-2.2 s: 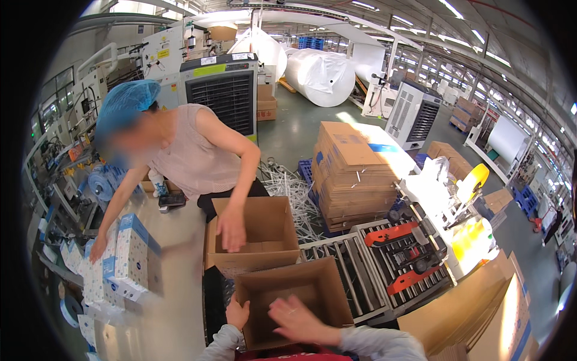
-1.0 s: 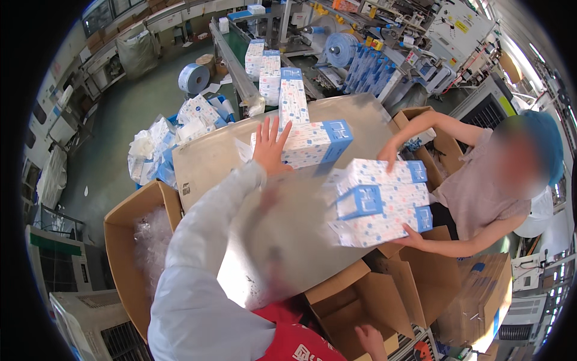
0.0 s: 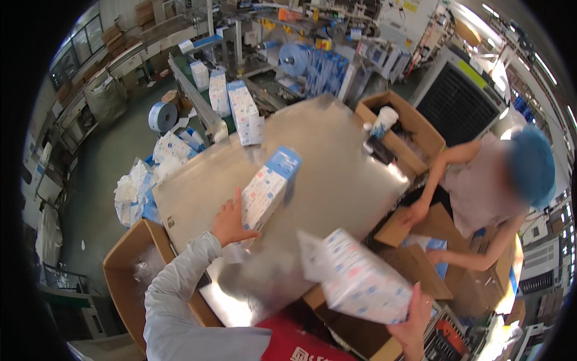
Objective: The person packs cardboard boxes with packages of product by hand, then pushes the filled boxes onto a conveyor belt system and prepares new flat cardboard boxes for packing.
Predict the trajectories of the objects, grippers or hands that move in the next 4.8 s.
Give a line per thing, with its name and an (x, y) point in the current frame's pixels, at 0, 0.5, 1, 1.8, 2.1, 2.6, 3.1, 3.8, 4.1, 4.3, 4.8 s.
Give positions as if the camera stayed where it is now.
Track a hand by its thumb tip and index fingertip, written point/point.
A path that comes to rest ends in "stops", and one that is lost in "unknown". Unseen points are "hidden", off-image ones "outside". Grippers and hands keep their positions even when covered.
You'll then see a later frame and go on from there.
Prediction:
white and blue tissue pack: (362, 280) (479, 322) (340, 307) (350, 317) stops
white and blue tissue pack: (269, 188) (421, 312) (337, 333) hidden hidden (340, 325) (340, 325) (340, 325) (340, 325) (340, 325) hidden
white and blue tissue pack: (244, 112) (244, 112) (244, 112) (270, 263) (371, 268) (362, 296) (362, 299) (362, 302) stops
white and blue tissue pack: (219, 92) (219, 92) (219, 92) (219, 92) (219, 92) (219, 92) (219, 92) (304, 140) (320, 179) (307, 184) (317, 263)
white and blue tissue pack: (200, 75) (200, 75) (200, 75) (200, 75) (200, 75) (200, 75) (200, 75) (200, 75) (200, 75) (270, 184) (278, 265)
white and blue tissue pack: hidden hidden hidden hidden hidden (247, 118) (247, 118) (234, 106) (234, 135) (242, 177) (243, 258)
small clear plastic piece: hidden hidden hidden (158, 291) (168, 292) (191, 292) hidden hidden hidden hidden hidden
left hand: (253, 226)/(240, 183) (370, 318)/(393, 287) (339, 321)/(348, 314) (181, 293)/(168, 284) (185, 306)/(183, 304) (202, 294)/(203, 294) (347, 319)/(352, 299) (263, 122)/(252, 101) (241, 161)/(233, 134) (251, 217)/(240, 184) (241, 262)/(237, 254)
right hand: (389, 312)/(411, 283) (463, 344)/(490, 341) (340, 323)/(354, 302) (292, 279)/(290, 237) (363, 319)/(375, 290) (366, 305)/(368, 289) (356, 319)/(364, 312) (291, 148)/(301, 133) (308, 192)/(320, 168) (295, 206)/(309, 180) (312, 263)/(319, 255)

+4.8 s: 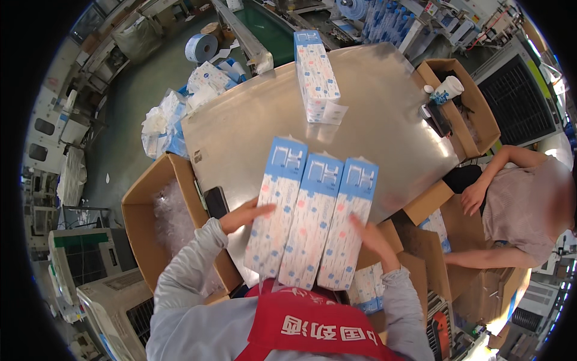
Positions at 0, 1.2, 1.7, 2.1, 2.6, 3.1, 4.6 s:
brown cardboard box: (379, 284) (379, 284) (379, 284) (379, 284) (379, 284) (390, 315) (437, 358)
white and blue tissue pack: (349, 224) (352, 317) (352, 317) (352, 317) (352, 317) (352, 317) hidden
white and blue tissue pack: (311, 221) hidden hidden hidden (379, 308) (379, 308) hidden
white and blue tissue pack: (275, 206) (400, 313) (386, 299) (381, 307) (389, 285) (387, 293) hidden
left hand: (272, 212)/(269, 200) (413, 313)/(421, 307) (352, 313)/(398, 305) (382, 313)/(394, 296) (372, 280)/(384, 271) (341, 294)/(352, 280) (399, 321)/(405, 296)
right hand: (347, 227)/(355, 219) outside (393, 333)/(387, 320) (393, 342)/(403, 338) (389, 309)/(402, 312) (360, 319)/(383, 316) (416, 342)/(429, 338)

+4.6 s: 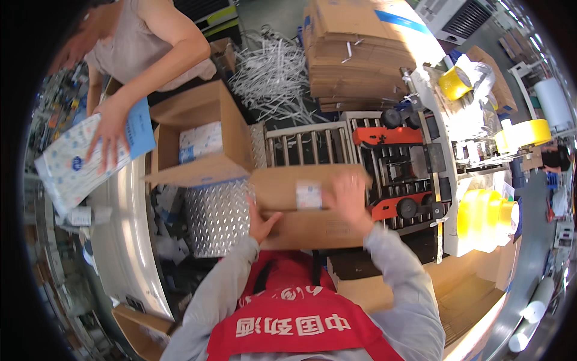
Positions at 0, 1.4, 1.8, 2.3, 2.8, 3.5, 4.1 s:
brown cardboard box: (308, 206) (384, 252) (384, 252) (384, 252) hidden hidden hidden
brown cardboard box: hidden outside outside (168, 277) (168, 267) (186, 264) (169, 254)
left hand: (277, 213)/(251, 194) (249, 246)/(256, 237) (225, 234)/(239, 237) (153, 219)/(131, 215) (159, 252)/(131, 221) (212, 243)/(197, 209) (167, 226)/(159, 206)
right hand: (328, 201)/(334, 179) outside outside (303, 259)/(314, 251) (290, 214)/(303, 191) (225, 231)/(202, 202) (267, 201)/(265, 207)

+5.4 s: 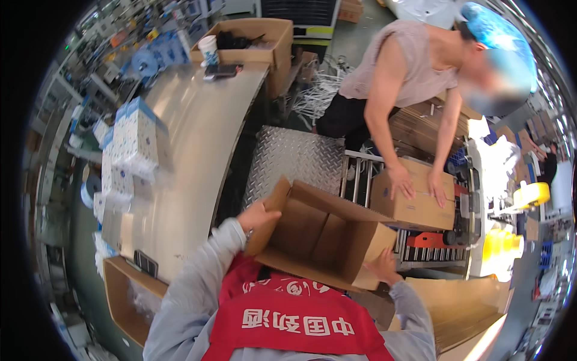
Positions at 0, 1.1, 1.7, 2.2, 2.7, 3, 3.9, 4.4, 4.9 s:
brown cardboard box: (320, 236) (281, 217) stops
white and blue tissue pack: hidden (132, 127) (163, 165) (182, 177) (275, 206) (282, 231) stops
white and blue tissue pack: hidden (127, 130) (138, 149) (156, 139) (287, 251) (267, 250) stops
white and blue tissue pack: hidden (126, 175) (126, 175) (126, 175) (126, 175) (126, 175) (172, 191) (284, 211) (289, 213)
left hand: (277, 212)/(276, 194) (147, 156)/(145, 154) (158, 176)/(146, 162) (161, 177)/(144, 157) (283, 256)/(294, 242) (227, 208)/(220, 189) (171, 303)/(159, 299) (152, 297)/(152, 299) (275, 259)/(266, 237)
right hand: (364, 260)/(381, 246) (161, 147)/(162, 125) (183, 211)/(167, 176) (249, 169)/(230, 145) (312, 235)/(321, 208) (298, 243)/(290, 221) (188, 198)/(168, 160) (315, 228)/(306, 209) (300, 233)/(301, 210)

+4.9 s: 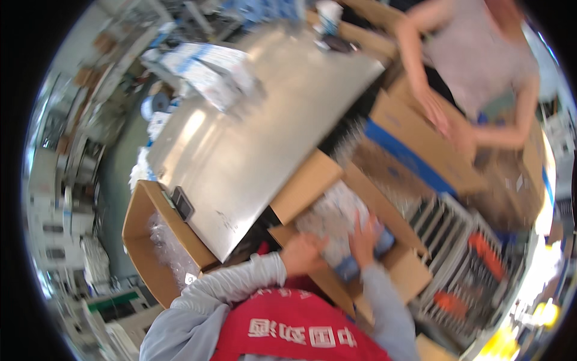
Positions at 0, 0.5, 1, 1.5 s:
white and blue tissue pack: (356, 217) (335, 213) hidden hidden
white and blue tissue pack: (225, 63) (225, 63) (210, 76) (206, 129)
white and blue tissue pack: (207, 79) (207, 79) (199, 95) (186, 159)
left hand: (324, 262)/(326, 236) (238, 178)/(231, 167) (214, 107)/(205, 108) (213, 160)/(187, 148)
right hand: (354, 237)/(366, 216) (289, 143)/(287, 128) (232, 98)/(241, 74) (194, 74)/(191, 54)

